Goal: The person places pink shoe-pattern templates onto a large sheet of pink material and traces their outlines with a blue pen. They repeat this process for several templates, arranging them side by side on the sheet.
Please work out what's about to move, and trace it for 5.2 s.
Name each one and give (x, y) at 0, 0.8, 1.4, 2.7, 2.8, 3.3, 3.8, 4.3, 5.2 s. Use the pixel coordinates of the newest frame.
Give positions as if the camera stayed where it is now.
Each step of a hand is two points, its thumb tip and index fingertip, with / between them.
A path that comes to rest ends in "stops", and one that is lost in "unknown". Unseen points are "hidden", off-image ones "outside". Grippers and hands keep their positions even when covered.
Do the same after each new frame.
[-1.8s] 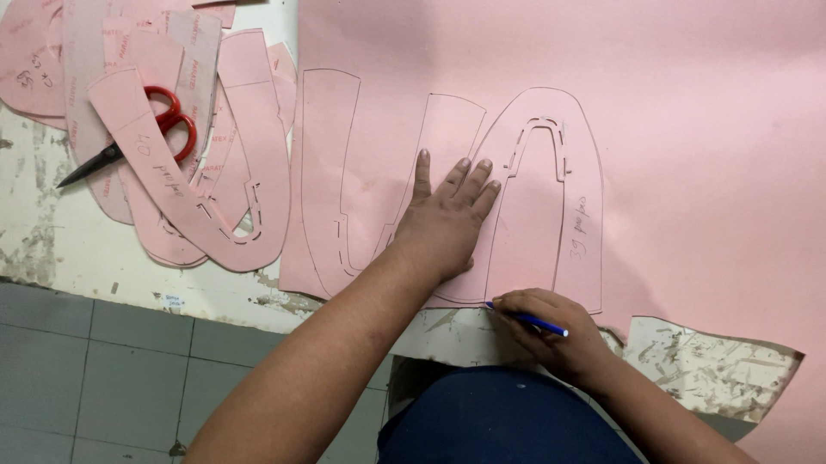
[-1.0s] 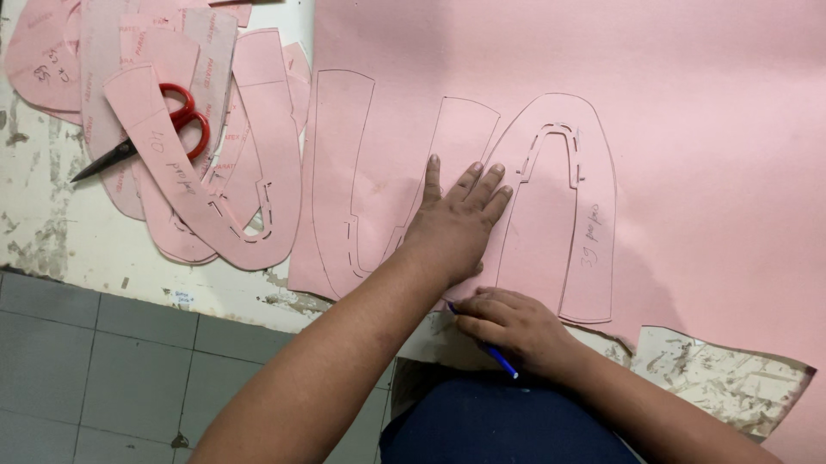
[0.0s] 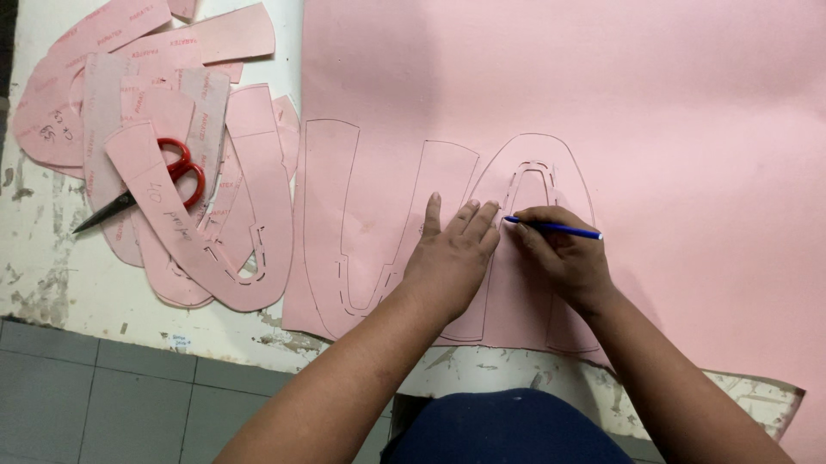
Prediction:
blue pen: (554, 227) (551, 233) (556, 225) (579, 196) (580, 199) (595, 230) (590, 240) (594, 250) (580, 354)
left hand: (465, 261)/(491, 226) (458, 264)/(491, 224) (457, 262)/(499, 212) (465, 262)/(506, 217) (468, 261)/(506, 218) (483, 255)/(525, 197) (484, 260)/(546, 199) (482, 263)/(547, 200) (474, 247)/(556, 217)
right hand: (523, 232)/(522, 218) (521, 236)/(520, 223) (524, 231)/(524, 219) (550, 194)/(553, 184) (550, 199)/(555, 188) (562, 234)/(566, 223) (560, 240)/(562, 226) (562, 248)/(564, 234) (551, 348)/(554, 337)

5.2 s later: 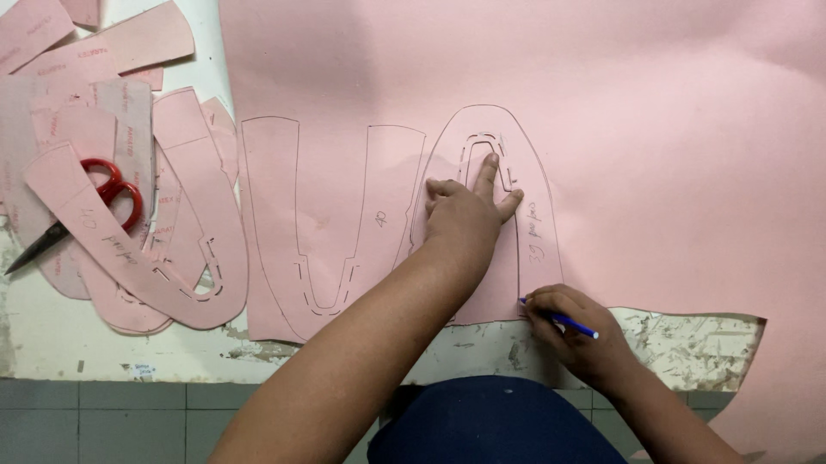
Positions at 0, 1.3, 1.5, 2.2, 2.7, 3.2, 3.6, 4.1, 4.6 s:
blue pen: (560, 318) (544, 293) (539, 255) (550, 360) (576, 359) (605, 346) (597, 306) (581, 186) (518, 101)
left hand: (444, 229)/(520, 188) (485, 235)/(521, 187) (488, 237)/(520, 187) (528, 284)/(515, 188) (526, 290)/(510, 191) (520, 291)/(505, 190) (518, 295)/(503, 193) (524, 298)/(507, 199) (528, 299)/(516, 205)
right hand: (531, 317)/(533, 306) (526, 287)/(525, 271) (524, 248)/(521, 231) (524, 355)/(525, 331) (550, 348)/(552, 331) (570, 335)/(570, 324) (561, 300)/(564, 290) (546, 188)/(553, 179) (491, 114)/(497, 104)

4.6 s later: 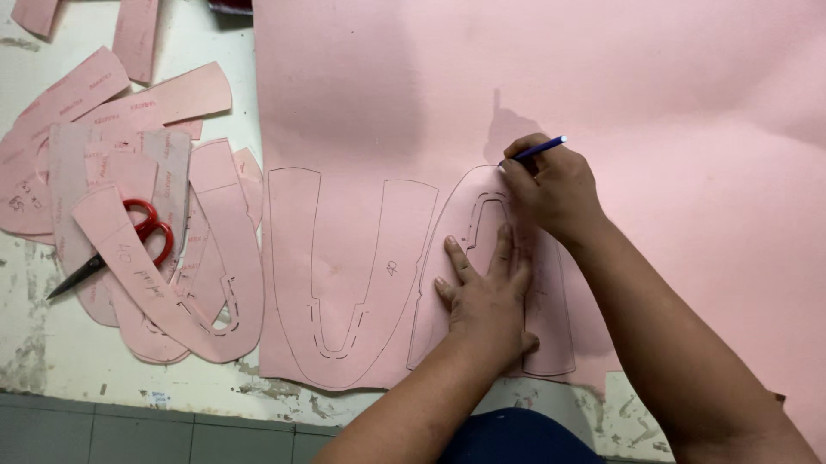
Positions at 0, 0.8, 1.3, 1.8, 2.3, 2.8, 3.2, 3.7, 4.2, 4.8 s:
blue pen: (533, 151) (511, 198) (575, 254) (556, 231) (524, 205) (520, 218) (497, 219) (527, 188) (518, 190) (545, 169)
left hand: (535, 346)/(527, 249) (540, 342)/(516, 258) (447, 278)/(451, 225) (441, 260)/(458, 222) (449, 261)/(468, 215) (444, 264)/(467, 218) (447, 263)/(468, 216) (441, 272)/(471, 215) (453, 273)/(473, 213) (459, 264)/(478, 213)
right hand: (506, 162)/(512, 152) (487, 223)/(485, 224) (553, 263)/(547, 262) (521, 236)/(518, 221) (495, 220)/(496, 212) (494, 233)/(492, 224) (485, 227)/(485, 217) (498, 205)/(499, 196) (493, 205)/(496, 193) (513, 184)/(512, 175)

